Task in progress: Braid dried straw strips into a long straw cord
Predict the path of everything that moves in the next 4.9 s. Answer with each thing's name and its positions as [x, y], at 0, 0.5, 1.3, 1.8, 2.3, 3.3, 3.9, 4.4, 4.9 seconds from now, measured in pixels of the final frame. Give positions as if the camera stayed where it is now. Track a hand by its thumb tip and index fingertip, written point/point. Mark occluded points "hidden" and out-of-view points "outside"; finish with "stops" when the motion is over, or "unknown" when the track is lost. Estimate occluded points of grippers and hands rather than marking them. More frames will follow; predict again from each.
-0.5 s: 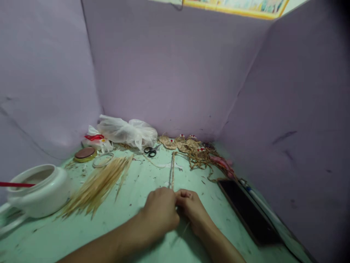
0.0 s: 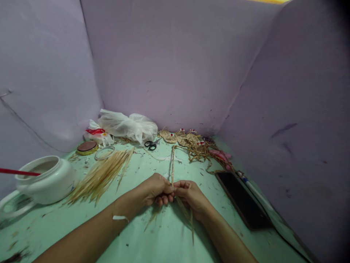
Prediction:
braided straw cord: [173, 168] [173, 170] [174, 170] [174, 178] [174, 175] [174, 169] stops
dried straw strip: [124, 171] [124, 171] [124, 171] [124, 171] [134, 167] hidden hidden [206, 242] [205, 246]
left hand: [174, 189]/[173, 195] [172, 195]/[170, 196] [174, 194]/[172, 196] [171, 202]/[175, 203] [175, 201]/[183, 199] [173, 192]/[172, 196] [173, 192]/[173, 194] [173, 192]/[175, 195] [171, 191]/[172, 198]
right hand: [170, 190]/[171, 191] [179, 197]/[176, 200] [172, 193]/[176, 200] [155, 157]/[155, 158] [131, 146]/[133, 146] [174, 193]/[173, 196] [172, 194]/[178, 195] [175, 190]/[175, 195] [175, 192]/[176, 194]

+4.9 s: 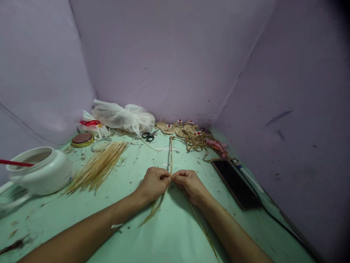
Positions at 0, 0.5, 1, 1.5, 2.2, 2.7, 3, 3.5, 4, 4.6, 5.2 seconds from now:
left hand: [169, 179]/[171, 185] [168, 196]/[169, 196] [168, 176]/[170, 177] [166, 182]/[168, 184] [167, 177]/[168, 183] [168, 178]/[168, 186] [164, 180]/[161, 184] [171, 186]/[170, 191] [172, 183]/[171, 187] [171, 183]/[170, 188] [174, 183]/[171, 185]
right hand: [173, 179]/[174, 181] [171, 180]/[170, 182] [171, 177]/[172, 183] [174, 181]/[172, 185] [167, 179]/[172, 178] [168, 180]/[173, 181] [168, 179]/[174, 181] [169, 185]/[173, 182] [169, 185]/[173, 182] [176, 185]/[176, 189] [177, 178]/[179, 188]

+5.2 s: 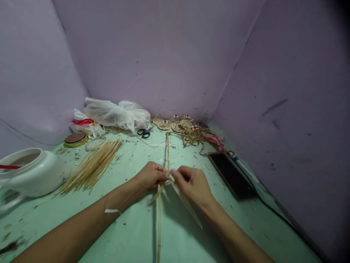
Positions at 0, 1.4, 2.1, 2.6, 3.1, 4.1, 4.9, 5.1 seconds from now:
left hand: [169, 179]/[166, 180] [167, 193]/[165, 196] [168, 184]/[167, 184] [168, 185]/[164, 183] [169, 182]/[169, 183] [111, 137]/[110, 138] [109, 133]/[106, 136] [111, 138]/[107, 136]
right hand: [172, 174]/[174, 183] [167, 177]/[169, 178] [172, 183]/[172, 185] [172, 188]/[172, 193] [174, 171]/[174, 175] [164, 180]/[167, 184] stops

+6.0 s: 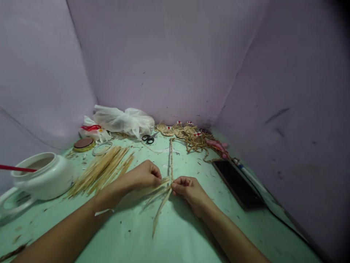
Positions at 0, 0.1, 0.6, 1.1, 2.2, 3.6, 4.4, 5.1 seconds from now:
dried straw strip: [143, 196] [137, 200] [136, 208] [141, 208] [137, 229] [191, 231] hidden hidden
left hand: [159, 184]/[159, 187] [159, 183]/[159, 185] [162, 190]/[164, 188] [170, 189]/[167, 194] [168, 187]/[166, 191] [172, 188]/[170, 190] [173, 187]/[170, 188] [174, 187]/[172, 191]
right hand: [170, 185]/[173, 188] [170, 184]/[173, 188] [171, 185]/[174, 189] [170, 186]/[173, 188] [170, 184]/[172, 189] [173, 185]/[173, 188] [175, 186]/[176, 189] [175, 196]/[174, 202]

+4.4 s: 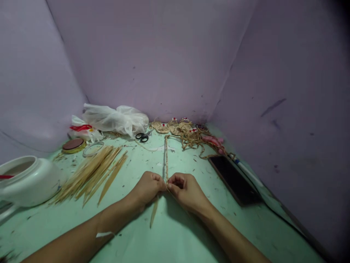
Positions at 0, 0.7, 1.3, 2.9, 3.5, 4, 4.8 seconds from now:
braided straw cord: [167, 160] [166, 165] [167, 163] [162, 166] stops
left hand: [166, 189]/[162, 190] [166, 189]/[164, 193] [166, 193]/[167, 197] [161, 197]/[159, 201] [164, 198]/[160, 203] [162, 196]/[160, 198] [166, 212]/[164, 216]
right hand: [168, 188]/[169, 190] [167, 198]/[166, 204] [166, 189]/[169, 196] [166, 195]/[162, 197] [167, 207]/[165, 214] [165, 189]/[166, 191] [163, 194]/[166, 194]

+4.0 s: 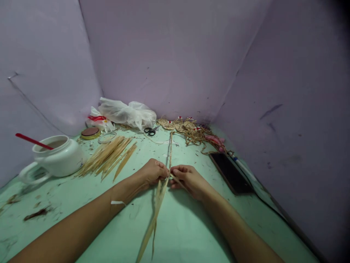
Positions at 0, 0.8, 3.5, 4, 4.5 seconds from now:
dried straw strip: hidden hidden [134, 162] [132, 154] [155, 155]
left hand: [169, 176]/[167, 177] [172, 188]/[170, 192] unknown
right hand: [172, 170]/[173, 173] [170, 174]/[172, 175] [134, 143]/[137, 143] [132, 134]/[131, 135] [135, 124]/[133, 124]

